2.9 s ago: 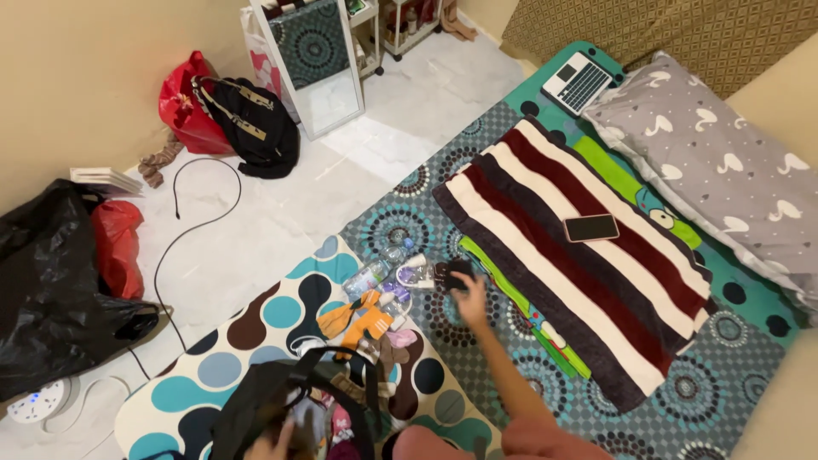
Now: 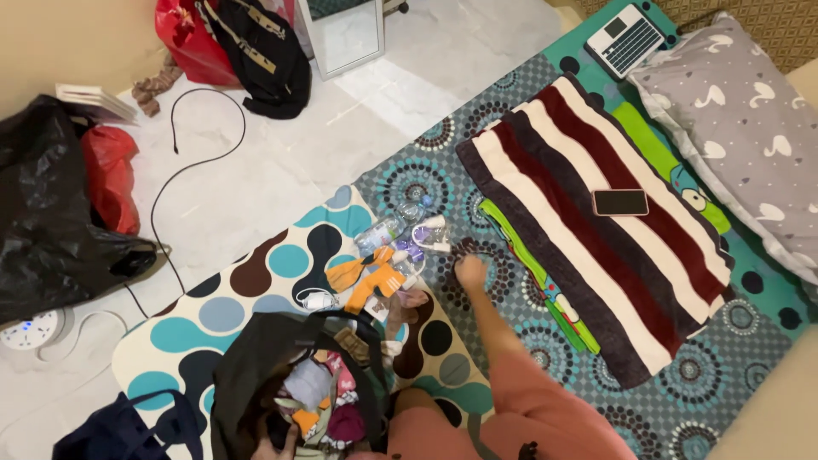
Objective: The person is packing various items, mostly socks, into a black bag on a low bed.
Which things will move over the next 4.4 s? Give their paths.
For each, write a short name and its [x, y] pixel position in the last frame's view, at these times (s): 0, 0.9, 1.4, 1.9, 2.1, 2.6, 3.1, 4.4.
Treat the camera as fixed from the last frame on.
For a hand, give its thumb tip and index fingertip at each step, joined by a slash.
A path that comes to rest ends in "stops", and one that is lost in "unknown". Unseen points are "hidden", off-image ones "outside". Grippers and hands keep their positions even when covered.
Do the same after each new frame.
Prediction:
black bag: [300, 390] [307, 393] [281, 430] stops
dark brown striped socks: [465, 256] [413, 294] [398, 256] [344, 369] [358, 392] [400, 384] [380, 365] [379, 370]
pink socks: [412, 299] [407, 280] [349, 237] [310, 320] [318, 314] [352, 305] [343, 338] hidden
light brown socks: [400, 316] [396, 291] [366, 277] [303, 351] [307, 343] [346, 340] [321, 358] [283, 310]
left hand: [299, 418]/[261, 397] [317, 420]/[274, 398] [326, 384]/[316, 323] [300, 318]/[322, 299] [280, 327]/[310, 304] [351, 341]/[355, 310] [299, 360]/[323, 300] [278, 322]/[263, 298]
right hand: [456, 259]/[464, 264] [408, 281]/[407, 270] [386, 275]/[385, 255] [333, 431]/[339, 376] [364, 412]/[362, 367] [396, 359]/[392, 343] [351, 366]/[357, 350] [403, 384]/[405, 373]

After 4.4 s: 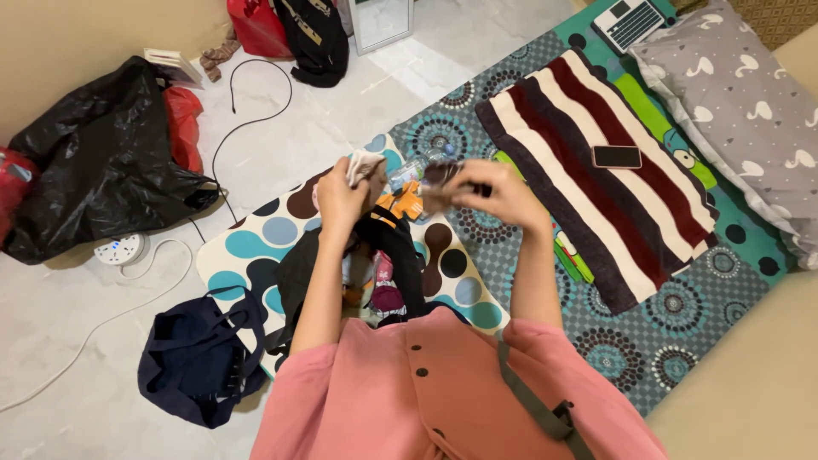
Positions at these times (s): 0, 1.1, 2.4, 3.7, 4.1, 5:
dark brown striped socks: [442, 181] [457, 155] [360, 247] [366, 229] [379, 219] [438, 204]
pink socks: hidden [384, 219] [377, 211] [444, 182] [444, 166] [408, 219]
light brown socks: [367, 172] [385, 178] [366, 225] [349, 186] [367, 195] [388, 199]
left hand: [364, 179]/[355, 161] [378, 170]/[379, 159] [398, 226]/[380, 212] [347, 191]/[341, 190] [373, 204]/[357, 194] [415, 220]/[414, 199]
right hand: [457, 191]/[459, 184] [471, 159]/[481, 119] [397, 219]/[395, 190] [451, 167]/[456, 173] [472, 161]/[472, 167] [412, 263]/[416, 257]

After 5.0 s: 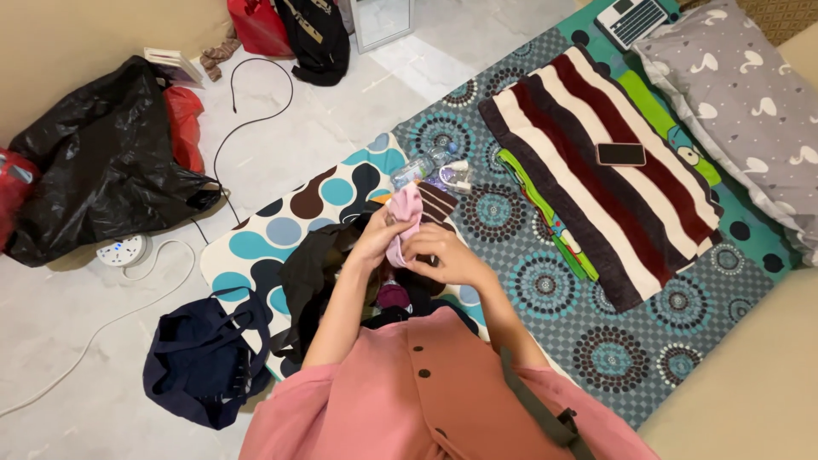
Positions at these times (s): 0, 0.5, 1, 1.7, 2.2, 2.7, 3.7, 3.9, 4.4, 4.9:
dark brown striped socks: [435, 204] [425, 240] [404, 196] [392, 189] [397, 185] [392, 181] [409, 187] [425, 188] [400, 246] [411, 196]
pink socks: [404, 220] [407, 230] [400, 231] [387, 228] [394, 220] [393, 216] [405, 226] [404, 223] [409, 256] [399, 223]
light brown socks: [385, 199] [397, 202] [391, 198] [370, 197] [373, 192] [366, 194] [384, 199] [385, 199] [387, 200] [391, 193]
left hand: [411, 220]/[411, 199] [409, 225]/[407, 199] [391, 219]/[389, 186] [376, 215]/[371, 192] [386, 209]/[378, 189] [379, 211]/[374, 192] [390, 212]/[393, 195] [386, 207]/[393, 197] [374, 186]/[385, 181] [376, 188]/[395, 186]
right hand: [409, 264]/[412, 258] [424, 218]/[422, 207] [398, 226]/[404, 214] [399, 231]/[396, 208] [429, 207]/[427, 206] [405, 234]/[411, 197] [409, 205]/[412, 193] [409, 197]/[416, 181] [418, 246]/[419, 233] [405, 205]/[406, 195]

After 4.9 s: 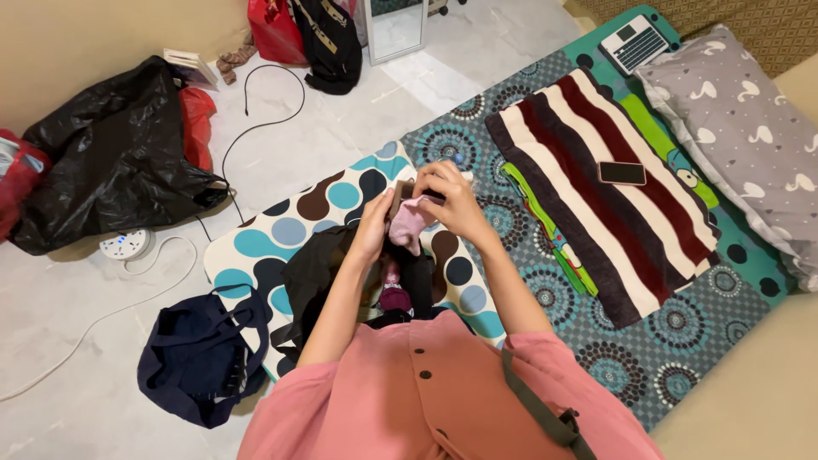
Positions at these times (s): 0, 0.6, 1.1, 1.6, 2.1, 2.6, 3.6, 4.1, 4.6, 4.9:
dark brown striped socks: [422, 198] [383, 226] [423, 208] [410, 204] [450, 189] [429, 205] [423, 209] [419, 203] [395, 215] [370, 219]
pink socks: [409, 224] [442, 270] [411, 239] [426, 208] [429, 183] [415, 198] [403, 233] [410, 230] [405, 241] [381, 242]
light brown socks: [401, 195] [368, 203] [395, 208] [411, 179] [435, 138] [413, 170] [412, 197] [406, 200] [378, 214] [362, 222]
left hand: [388, 190]/[406, 190] [372, 177]/[381, 187] [420, 207]/[436, 205] [415, 214]/[421, 196] [419, 246]/[410, 214] [405, 221]/[377, 219] [402, 225]/[408, 200] [400, 229]/[407, 203] [405, 238]/[403, 212] [377, 244]/[371, 219]
right hand: [417, 205]/[419, 195] [445, 251]/[446, 243] [410, 216]/[414, 199] [426, 179]/[434, 171] [447, 155]/[456, 147] [429, 185]/[431, 179] [410, 221]/[415, 200] [409, 215]/[419, 174] [380, 214]/[384, 208] [325, 206]/[328, 203]

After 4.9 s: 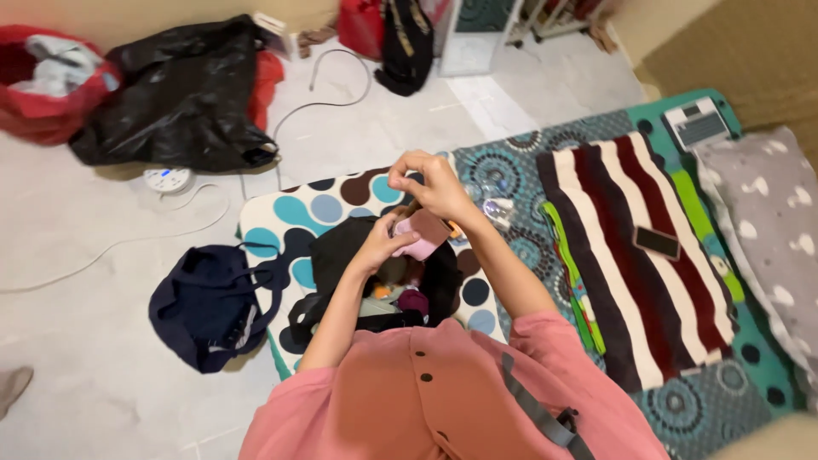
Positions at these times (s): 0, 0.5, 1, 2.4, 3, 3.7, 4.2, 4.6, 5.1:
black bag: [381, 275] [381, 275] [381, 275] [378, 289] [358, 290] [358, 284] [358, 282] [361, 273] [403, 295]
dark brown striped socks: [417, 210] [378, 206] [340, 197] hidden hidden hidden hidden hidden hidden
pink socks: [419, 235] [379, 230] [340, 225] hidden [354, 282] stops
light brown socks: [409, 211] [368, 203] [326, 195] hidden hidden hidden hidden hidden hidden
orange socks with green heels: hidden [454, 222] [454, 222] [454, 222] [454, 222] [454, 222] [444, 220] [441, 217] [462, 191]
left hand: [418, 235]/[417, 210] [373, 231]/[372, 211] [335, 220]/[328, 203] [332, 247]/[333, 242] [290, 254]/[291, 247] [276, 261]/[277, 259] [281, 263]/[282, 260] [292, 258]/[291, 247] [435, 187]/[440, 161]
right hand: [389, 182]/[393, 180] [214, 434]/outside [352, 204]/[361, 174] [338, 272]/[339, 257] [344, 327]/[330, 298] [453, 237]/[467, 224] [454, 224]/[452, 221] [454, 220]/[453, 217] [473, 201]/[462, 193]

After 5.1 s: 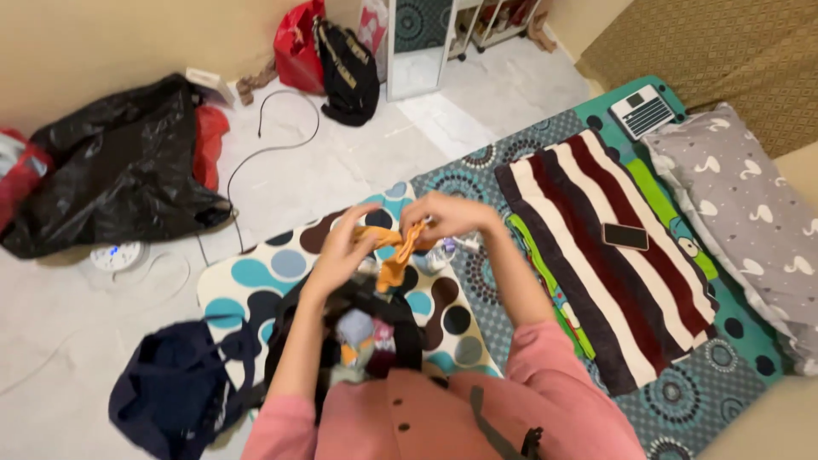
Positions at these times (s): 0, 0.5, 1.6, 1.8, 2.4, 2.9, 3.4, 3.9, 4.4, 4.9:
orange socks with green heels: [394, 249] [439, 250] [460, 232] [454, 244] [440, 238] [441, 248] [436, 228] [442, 241] [452, 232] [461, 229]
left hand: [376, 238]/[376, 210] [408, 236]/[419, 230] [435, 241]/[429, 221] [443, 249]/[438, 219] [424, 225]/[419, 195] [423, 218]/[422, 195] [424, 219]/[416, 188] [424, 256]/[428, 192] [428, 257]/[430, 198] [447, 263]/[442, 203]
right hand: [419, 243]/[406, 238] [466, 224]/[457, 212] [460, 207]/[471, 188] [447, 206]/[454, 193] [433, 273]/[458, 238] [441, 283]/[441, 271] [438, 258]/[455, 247] [461, 294]/[443, 261] [450, 292]/[447, 277] [461, 251]/[477, 244]

